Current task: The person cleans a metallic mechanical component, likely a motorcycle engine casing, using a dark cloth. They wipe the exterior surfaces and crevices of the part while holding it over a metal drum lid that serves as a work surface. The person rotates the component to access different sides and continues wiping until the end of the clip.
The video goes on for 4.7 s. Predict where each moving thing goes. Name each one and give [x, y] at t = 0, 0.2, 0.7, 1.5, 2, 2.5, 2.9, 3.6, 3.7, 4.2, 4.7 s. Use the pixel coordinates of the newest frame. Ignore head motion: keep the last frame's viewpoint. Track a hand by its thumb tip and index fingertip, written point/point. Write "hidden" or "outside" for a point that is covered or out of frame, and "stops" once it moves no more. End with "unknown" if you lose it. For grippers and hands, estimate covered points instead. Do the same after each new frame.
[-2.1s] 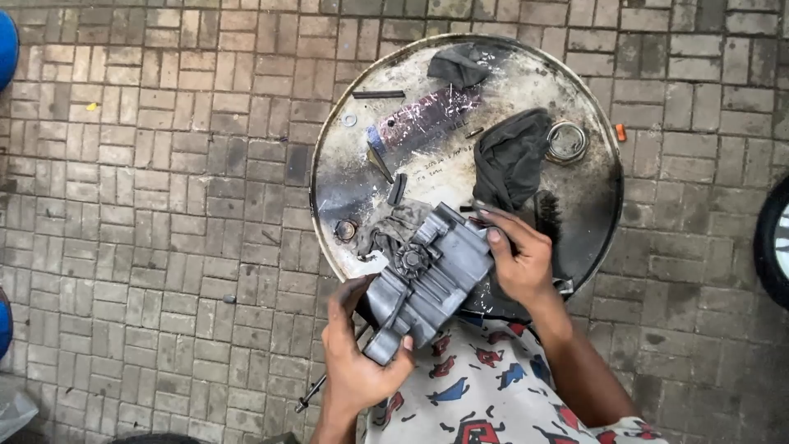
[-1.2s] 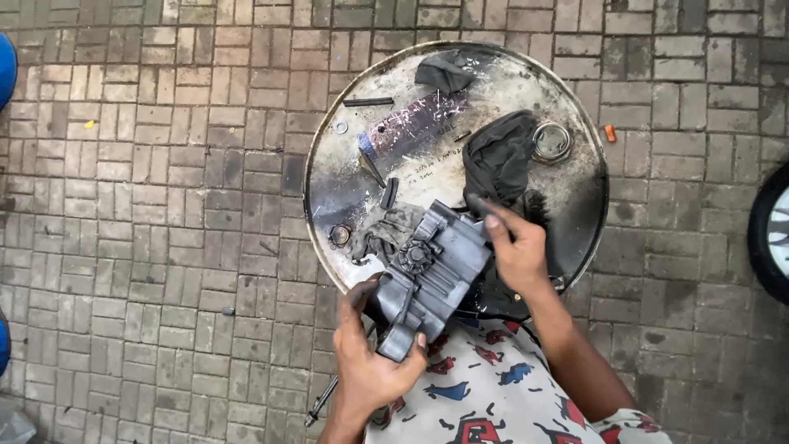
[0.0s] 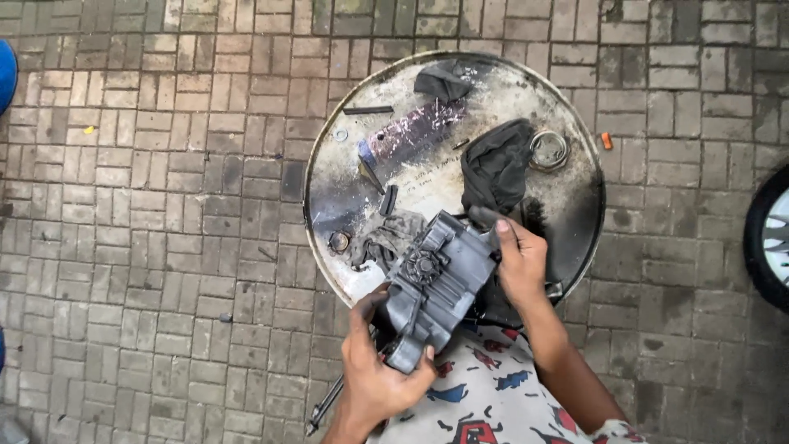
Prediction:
left hand: [427, 348]/[384, 296] [425, 344]/[384, 291] [418, 331]/[378, 280] [408, 332]/[371, 289] [420, 345]/[378, 299] [419, 335]/[378, 293] [420, 340]/[380, 296] [383, 332]/[342, 293] stops
right hand: [499, 221]/[483, 213] [498, 213]/[477, 215] [495, 213]/[479, 209] [490, 213]/[478, 225] [495, 208]/[477, 215] [470, 238]/[468, 223] [494, 216]/[485, 202] [504, 219]/[511, 204] [502, 219]/[507, 205] [490, 213]/[487, 207] [476, 222]/[469, 217]

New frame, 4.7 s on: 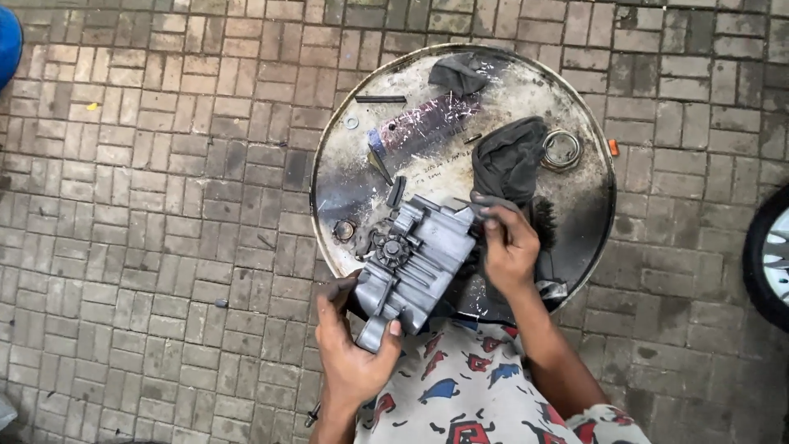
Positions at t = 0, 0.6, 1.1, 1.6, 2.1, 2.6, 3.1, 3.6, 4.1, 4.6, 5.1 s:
left hand: [392, 319]/[354, 279] [400, 325]/[359, 280] [397, 319]/[356, 277] [401, 315]/[360, 275] [391, 318]/[352, 279] [379, 327]/[341, 287] [363, 328]/[333, 284] [363, 328]/[333, 285] [369, 328]/[335, 287] [372, 331]/[333, 285] [374, 334]/[339, 293]
right hand: [490, 217]/[482, 212] [496, 229]/[493, 224] [499, 227]/[496, 216] [499, 220]/[494, 215] [490, 225]/[485, 219] [490, 223]/[487, 215] [471, 244]/[467, 237] [466, 242]/[468, 217] [468, 225]/[471, 210] stops

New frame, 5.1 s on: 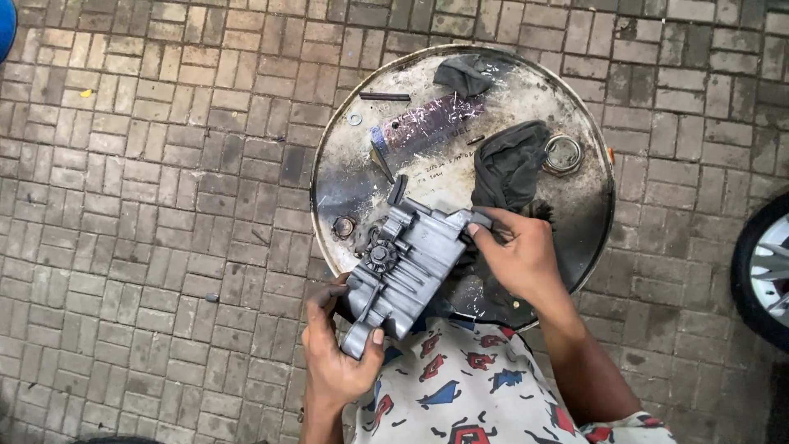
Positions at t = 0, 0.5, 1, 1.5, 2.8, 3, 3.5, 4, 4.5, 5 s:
left hand: [376, 330]/[341, 288] [393, 348]/[364, 300] [396, 337]/[359, 291] [408, 337]/[369, 293] [412, 330]/[374, 293] [410, 332]/[372, 293] [404, 333]/[370, 296] [410, 319]/[373, 285] [391, 309]/[355, 280] [390, 305]/[353, 275]
right hand: [472, 227]/[477, 209] [480, 203]/[477, 190] [503, 235]/[502, 224] [503, 229]/[502, 229] [507, 214]/[510, 221] [507, 213]/[508, 214] [502, 211]/[505, 216] [494, 208]/[499, 209] [473, 217]/[477, 217] [475, 205]/[475, 205]

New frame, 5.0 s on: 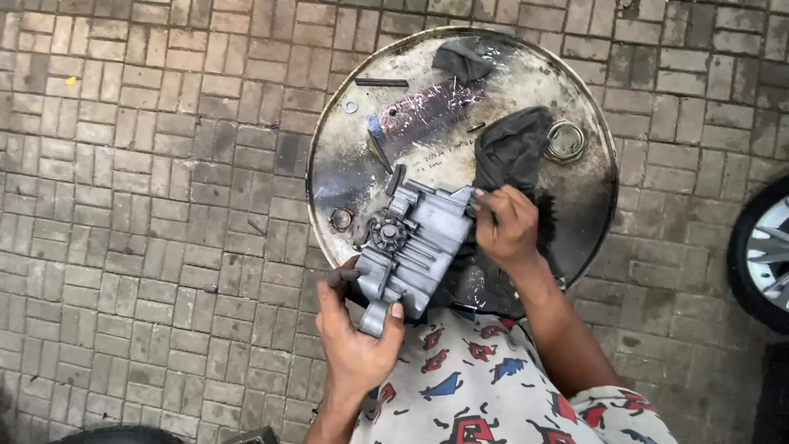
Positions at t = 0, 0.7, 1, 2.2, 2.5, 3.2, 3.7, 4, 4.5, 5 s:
left hand: [394, 304]/[356, 274] [394, 291]/[360, 265] [365, 288]/[333, 263] [387, 290]/[353, 263] [403, 296]/[369, 266] [401, 290]/[367, 262] [413, 293]/[373, 259] [423, 299]/[382, 260] [414, 301]/[382, 261] [416, 307]/[380, 273]
right hand: [480, 198]/[479, 199] [474, 194]/[481, 192] [497, 169]/[502, 162] [479, 164]/[483, 160] [497, 182]/[503, 178] [489, 178]/[492, 176] [490, 187]/[493, 186] [501, 189]/[502, 181] [476, 248]/[470, 215] [477, 255]/[481, 250]

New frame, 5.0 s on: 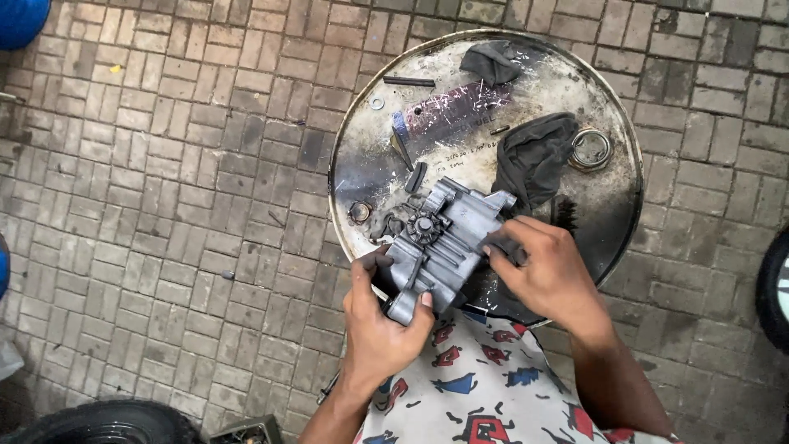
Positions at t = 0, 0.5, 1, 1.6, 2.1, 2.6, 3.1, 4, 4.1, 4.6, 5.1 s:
left hand: [423, 293]/[391, 258] [439, 298]/[403, 257] [443, 314]/[408, 273] [443, 322]/[403, 280] [438, 328]/[397, 276] [443, 329]/[408, 281] [441, 344]/[403, 288] [432, 331]/[417, 262] [431, 327]/[409, 253] [373, 300]/[364, 230] [372, 303]/[369, 233]
right hand: [488, 249]/[492, 244] [472, 235]/[473, 221] [481, 245]/[487, 243] [479, 254]/[494, 251] [500, 271]/[492, 263] [506, 275]/[507, 264] [497, 275]/[500, 269] [468, 233]/[480, 236] [458, 231]/[463, 227] [429, 222]/[431, 222] [421, 213]/[422, 209]

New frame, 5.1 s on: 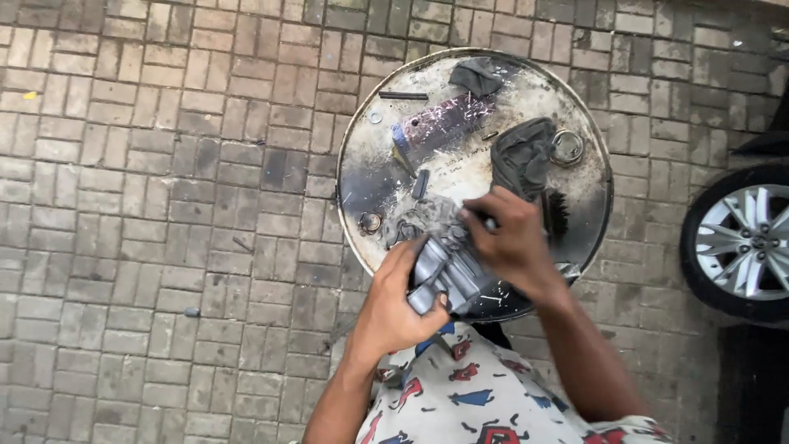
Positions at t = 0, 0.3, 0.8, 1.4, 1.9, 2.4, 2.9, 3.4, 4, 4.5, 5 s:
left hand: [441, 299]/[429, 235] [504, 327]/[494, 245] [469, 268]/[451, 227] [461, 214]/[457, 201] [446, 195]/[454, 212] [438, 186]/[453, 193] [441, 188]/[455, 192] [443, 194]/[461, 195] [431, 197]/[450, 196] [443, 181]/[459, 183] [410, 190]/[420, 187]
right hand: [463, 214]/[464, 211] [531, 244]/[530, 240] [535, 258]/[534, 251] [521, 278]/[522, 265] [461, 234]/[468, 230] [460, 247]/[466, 241] [488, 187]/[496, 178] [561, 261]/[569, 248] [510, 247]/[504, 274] [545, 210]/[538, 199] [482, 186]/[483, 171]

